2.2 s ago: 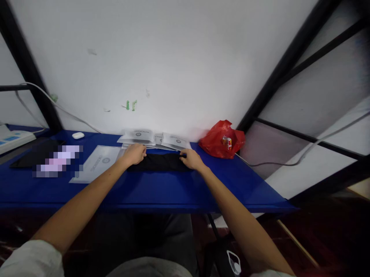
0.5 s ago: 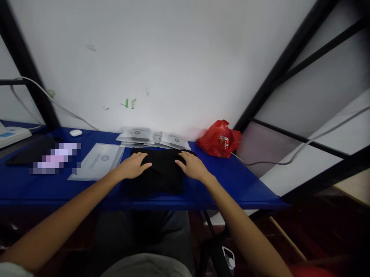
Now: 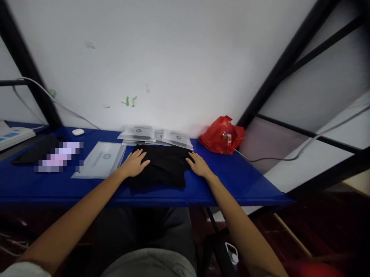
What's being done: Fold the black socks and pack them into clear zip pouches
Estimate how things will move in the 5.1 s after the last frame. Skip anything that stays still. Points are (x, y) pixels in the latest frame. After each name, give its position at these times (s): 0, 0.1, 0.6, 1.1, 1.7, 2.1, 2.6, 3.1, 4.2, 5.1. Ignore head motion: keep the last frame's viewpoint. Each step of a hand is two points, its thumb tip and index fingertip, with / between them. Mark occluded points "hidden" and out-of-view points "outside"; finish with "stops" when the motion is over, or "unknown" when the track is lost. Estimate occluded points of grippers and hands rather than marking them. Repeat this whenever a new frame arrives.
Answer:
right hand: (186, 159)/(189, 153) (186, 159)/(189, 153) (189, 159)/(190, 153) (174, 173)/(174, 170) (185, 183)/(181, 182) (184, 171)/(185, 175) (177, 163)/(177, 159) (181, 176)/(177, 170) (175, 157)/(173, 152) (188, 160)/(189, 154)

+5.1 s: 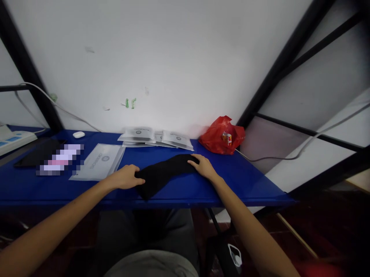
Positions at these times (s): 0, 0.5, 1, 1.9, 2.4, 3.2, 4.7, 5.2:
black sock: (165, 171) (150, 166) (154, 167) (147, 165) (155, 162) (149, 165) (146, 169) (144, 166)
frosted zip pouch with logo: (99, 162) (99, 162) (99, 162) (99, 162) (99, 162) (99, 162) (99, 162) (88, 162)
left hand: (144, 180)/(140, 178) (121, 154)/(118, 154) (139, 146)/(135, 144) (137, 162)/(133, 160) (151, 163)/(144, 164) (135, 154)/(137, 149) (127, 167)/(131, 163) (112, 167)/(114, 169)
right hand: (188, 161)/(189, 155) (187, 161)/(186, 159) (183, 167)/(181, 162) (151, 173)/(149, 165) (155, 172)/(152, 165) (181, 168)/(178, 164) (148, 168)/(143, 160) (145, 164)/(142, 158)

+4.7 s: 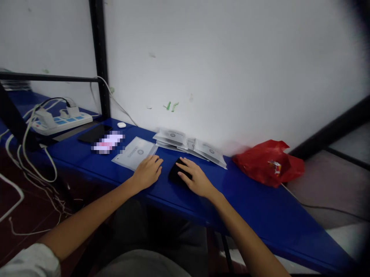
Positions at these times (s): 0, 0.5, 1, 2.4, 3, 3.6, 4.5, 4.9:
black sock: (177, 174) (174, 170) (209, 181) (217, 182) (215, 185) (213, 182) (189, 184) (186, 182)
frosted zip pouch with logo: (135, 153) (132, 153) (174, 169) (182, 167) (182, 167) (183, 166) (180, 162) (183, 164)
left hand: (160, 166)/(164, 163) (146, 161)/(146, 163) (171, 179)/(176, 180) (166, 170)/(170, 168) (166, 170)/(169, 168) (171, 166)/(170, 169) (170, 166)/(171, 165) (176, 170)/(177, 170)
right hand: (179, 174)/(175, 164) (176, 168)/(173, 162) (211, 178)/(209, 172) (217, 189)/(218, 186) (221, 201)/(215, 181) (221, 195)/(213, 175) (202, 196)/(192, 176) (199, 194)/(187, 173)

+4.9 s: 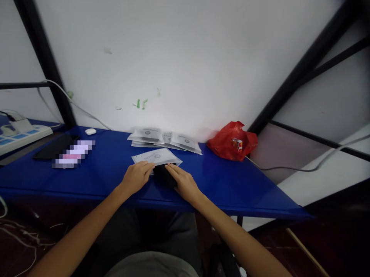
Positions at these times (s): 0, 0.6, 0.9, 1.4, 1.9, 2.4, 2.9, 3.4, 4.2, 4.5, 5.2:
frosted zip pouch with logo: (157, 159) (163, 165) (163, 163) (162, 163) (162, 164) (159, 163) (158, 163) (157, 162) (156, 165) (158, 169) (155, 167)
left hand: (152, 167)/(154, 167) (162, 174)/(166, 175) (154, 170)/(157, 169) (149, 171)/(155, 169) (148, 171)/(155, 169) (146, 171)/(153, 170) (148, 179)/(152, 171) (141, 174)/(150, 174) (143, 162)/(146, 164) (146, 166)/(151, 168) (146, 167)/(150, 171)
right hand: (178, 183)/(164, 167) (166, 170)/(160, 166) (162, 173)/(157, 162) (161, 188)/(160, 183) (160, 185)/(164, 183) (161, 187)/(163, 175) (168, 180)/(164, 170) (161, 180)/(159, 174) (161, 167)/(158, 169) (156, 172)/(153, 166) (164, 172)/(159, 174)

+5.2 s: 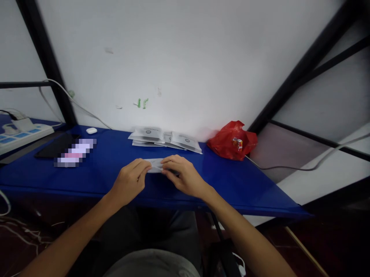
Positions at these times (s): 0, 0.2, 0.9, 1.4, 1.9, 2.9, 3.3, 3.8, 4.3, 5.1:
frosted zip pouch with logo: (157, 165) (157, 164) (159, 167) (157, 162) (158, 170) (123, 168) (109, 163) (112, 149) (119, 143) (122, 139)
left hand: (147, 166)/(152, 169) (140, 161)/(143, 165) (152, 167)/(155, 170) (137, 161)/(141, 164) (163, 171)/(165, 163) (132, 167)/(133, 159) (118, 160)/(118, 153) (121, 146)/(121, 141) (128, 139)/(128, 135) (131, 138)/(130, 133)
right hand: (165, 171)/(161, 172) (172, 168)/(168, 169) (167, 170)/(162, 172) (180, 167)/(177, 169) (182, 163)/(180, 158) (183, 168)/(181, 165) stops

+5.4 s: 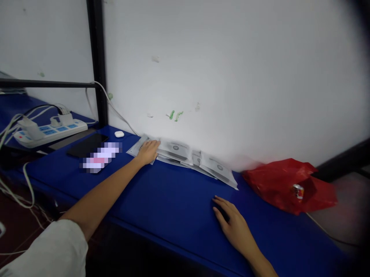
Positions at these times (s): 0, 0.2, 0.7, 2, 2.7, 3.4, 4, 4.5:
frosted zip pouch with logo: (174, 148) (174, 148) (180, 153) (177, 192) (182, 193) (191, 210) (190, 212) (191, 219)
left hand: (156, 152)/(161, 143) (157, 153)/(167, 149) (174, 159)/(180, 158) (182, 211)/(187, 209) (197, 214)/(195, 211) (188, 218)/(192, 209) (188, 187)/(183, 187) (164, 185)/(167, 188)
right hand: (214, 208)/(211, 200) (214, 208)/(211, 200) (214, 209)/(210, 200) (208, 216)/(205, 214) (210, 221)/(203, 220) (218, 206)/(216, 201) (198, 205)/(197, 195) (203, 208)/(202, 206)

